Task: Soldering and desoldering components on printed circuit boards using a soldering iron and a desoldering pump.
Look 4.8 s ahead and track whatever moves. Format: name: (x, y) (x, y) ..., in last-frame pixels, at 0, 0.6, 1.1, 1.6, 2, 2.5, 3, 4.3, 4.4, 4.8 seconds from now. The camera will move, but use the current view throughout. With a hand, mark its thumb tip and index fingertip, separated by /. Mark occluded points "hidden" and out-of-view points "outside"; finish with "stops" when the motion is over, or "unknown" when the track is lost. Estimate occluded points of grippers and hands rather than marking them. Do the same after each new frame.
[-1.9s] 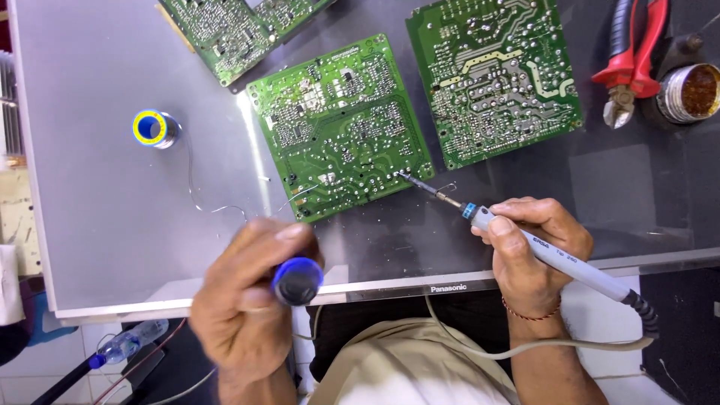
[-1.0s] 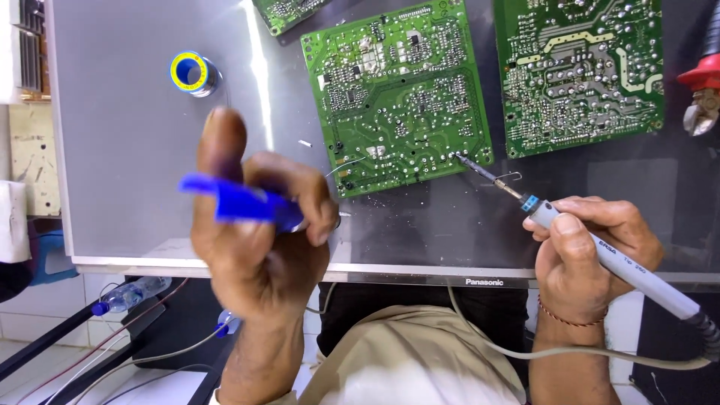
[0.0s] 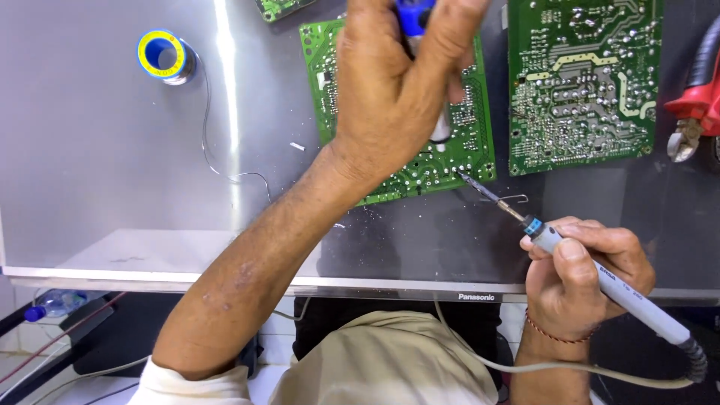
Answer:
blue desoldering pump: (421, 39) (446, 60) (445, 58) (447, 60) (446, 59) (447, 60) (447, 61) (450, 66) (450, 66) (460, 76)
left hand: (471, 2)/(447, 6) (507, 56)/outside (506, 56)/outside (504, 59)/outside (504, 58)/outside (505, 57)/outside (505, 56)/outside (505, 58)/outside (502, 61)/outside (510, 79)/(484, 11)

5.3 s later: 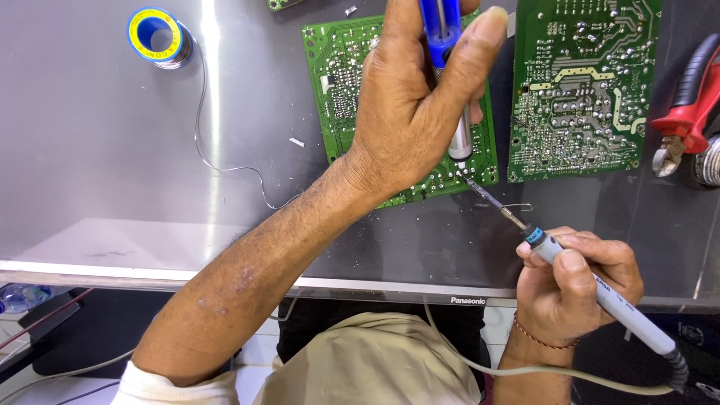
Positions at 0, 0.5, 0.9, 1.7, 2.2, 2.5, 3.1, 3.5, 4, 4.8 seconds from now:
grey soldering iron: (574, 271) (574, 271) (573, 271) (580, 275) (579, 273) (579, 273) (579, 288) (573, 283) (572, 280) (568, 279)
blue desoldering pump: (446, 54) (456, 61) (457, 64) (460, 66) (462, 65) (468, 71) (477, 76) (475, 72) (475, 74) (481, 81)
left hand: (493, 30)/outside (501, 51)/outside (503, 52)/outside (505, 61)/outside (508, 59)/(487, 7) (514, 70)/(489, 23) (522, 75)/(499, 23) (520, 75)/(497, 26) (521, 77)/(495, 25) (525, 85)/(500, 28)
right hand: (565, 252)/(565, 249) (563, 253)/(564, 249) (563, 253)/(562, 249) (573, 253)/(575, 254) (571, 253)/(569, 252) (570, 253)/(571, 253) (572, 268)/(575, 267) (564, 262)/(568, 258) (561, 259)/(568, 257) (552, 257)/(559, 251)

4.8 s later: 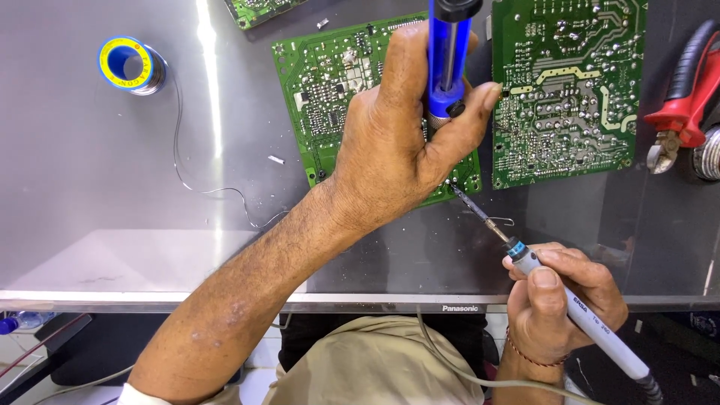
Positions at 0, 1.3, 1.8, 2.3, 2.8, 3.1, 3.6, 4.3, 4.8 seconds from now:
right hand: (538, 266)/(546, 258) (558, 257)/(552, 258) (555, 261)/(552, 261) (552, 263)/(552, 265) (551, 265)/(551, 264) (550, 264)/(550, 266) (553, 267)/(552, 264) stops

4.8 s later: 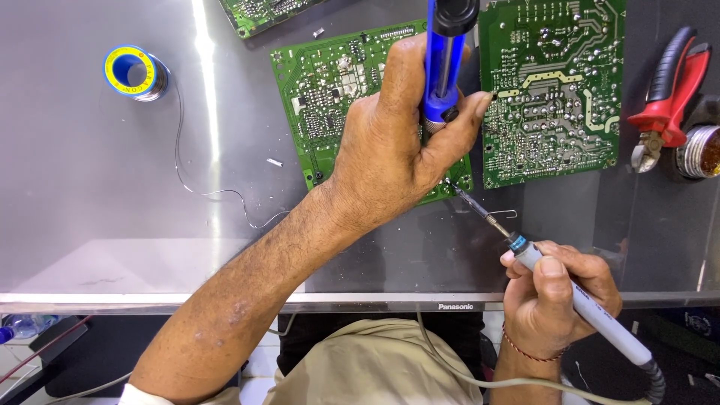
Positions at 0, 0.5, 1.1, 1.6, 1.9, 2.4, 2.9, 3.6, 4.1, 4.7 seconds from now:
grey soldering iron: (556, 282) (560, 276) (560, 276) (563, 274) (563, 276) (564, 280) (562, 276) (560, 276) (560, 278) (592, 270)
blue desoldering pump: (440, 105) (440, 103) (440, 103) (442, 103) (443, 109) (435, 104) (436, 112) (438, 111) (439, 106) (427, 94)
left hand: (481, 111)/(450, 48) (482, 109)/(449, 47) (482, 112)/(452, 46) (483, 111)/(457, 56) (484, 116)/(459, 67) (477, 108)/(458, 64) (479, 120)/(448, 85) (477, 121)/(446, 100) (479, 119)/(451, 87) (466, 105)/(437, 80)
right hand: (547, 260)/(548, 262) (552, 255)/(544, 252) (552, 254)/(545, 255) (553, 251)/(545, 246) (555, 249)/(545, 248) (554, 252)/(546, 250) (552, 249)/(544, 251) (553, 251)/(542, 252) (552, 254)/(541, 255) (587, 253)/(577, 244)

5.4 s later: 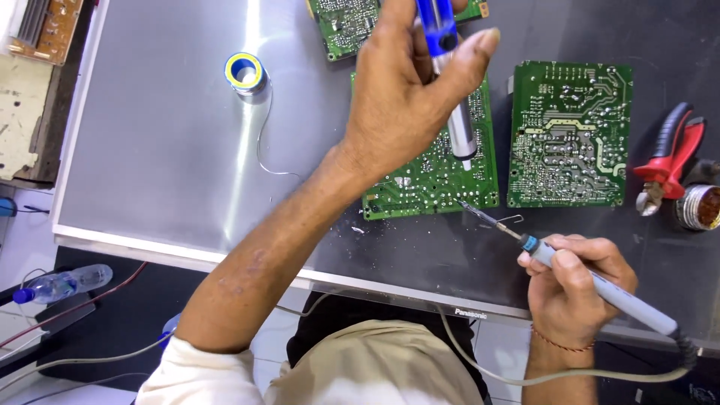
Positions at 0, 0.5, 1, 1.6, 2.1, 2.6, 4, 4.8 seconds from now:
grey soldering iron: (571, 269) (650, 198) (635, 170) (607, 188) (588, 194) stops
blue desoldering pump: (443, 47) (413, 68) (396, 60) (385, 62) (368, 42) (382, 45) (424, 159) (422, 163)
thin solder wire strand: (273, 173) (273, 173) (273, 173) (273, 173) (273, 173) (273, 173) (309, 148) (312, 148)
left hand: (488, 41)/(463, 11) (447, 64)/(443, 51) (438, 48)/(419, 57) (428, 49)/(406, 57) (408, 9)/(391, 22) (422, 26)/(404, 22) (417, 175)/(407, 177) (418, 177)/(418, 178)
right hand: (562, 256)/(565, 253) (647, 190)/(634, 183) (625, 163)/(616, 155) (589, 180)/(587, 168) (566, 190)/(564, 177) stops

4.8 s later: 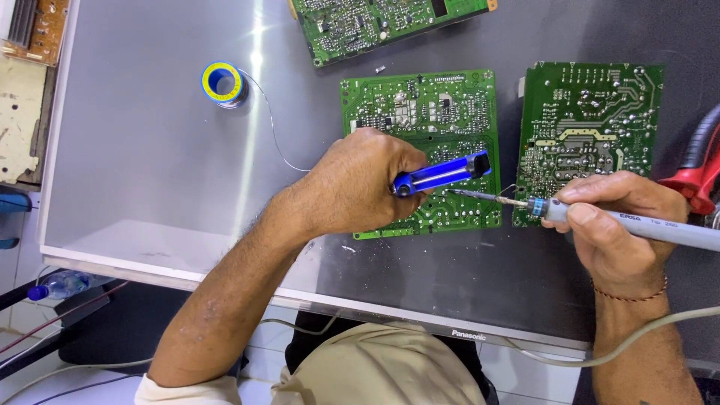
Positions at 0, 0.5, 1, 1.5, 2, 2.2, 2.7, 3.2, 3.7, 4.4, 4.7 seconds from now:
grey soldering iron: (602, 219) (600, 220) (599, 219) (600, 220) (603, 222) (601, 225) (596, 249) (586, 277) (589, 273) (587, 255) (590, 256)
blue desoldering pump: (416, 183) (421, 182) (422, 182) (423, 182) (421, 181) (411, 178) (282, 231) (284, 226) (409, 142) (434, 112) (409, 100)
thin solder wire strand: (296, 169) (301, 169) (302, 171) (303, 170) (302, 171) (292, 173) (221, 191) (249, 199) stops
left hand: (411, 198)/(411, 200) (412, 195)/(410, 198) (410, 200)/(406, 196) (413, 198)/(412, 194) (412, 197)/(409, 195) (407, 196)/(413, 193) (307, 241)/(271, 248) (326, 236)/(272, 244) (450, 154)/(408, 157) (478, 122)/(456, 119) (451, 99)/(438, 107)
right hand: (576, 211)/(573, 198) (574, 210)/(575, 196) (575, 212)/(572, 198) (573, 210)/(572, 197) (570, 213)/(569, 199) (567, 216)/(569, 203) (552, 237)/(562, 221) (535, 264)/(553, 247) (546, 259)/(557, 244) (566, 243)/(569, 229) (571, 245)/(572, 231)

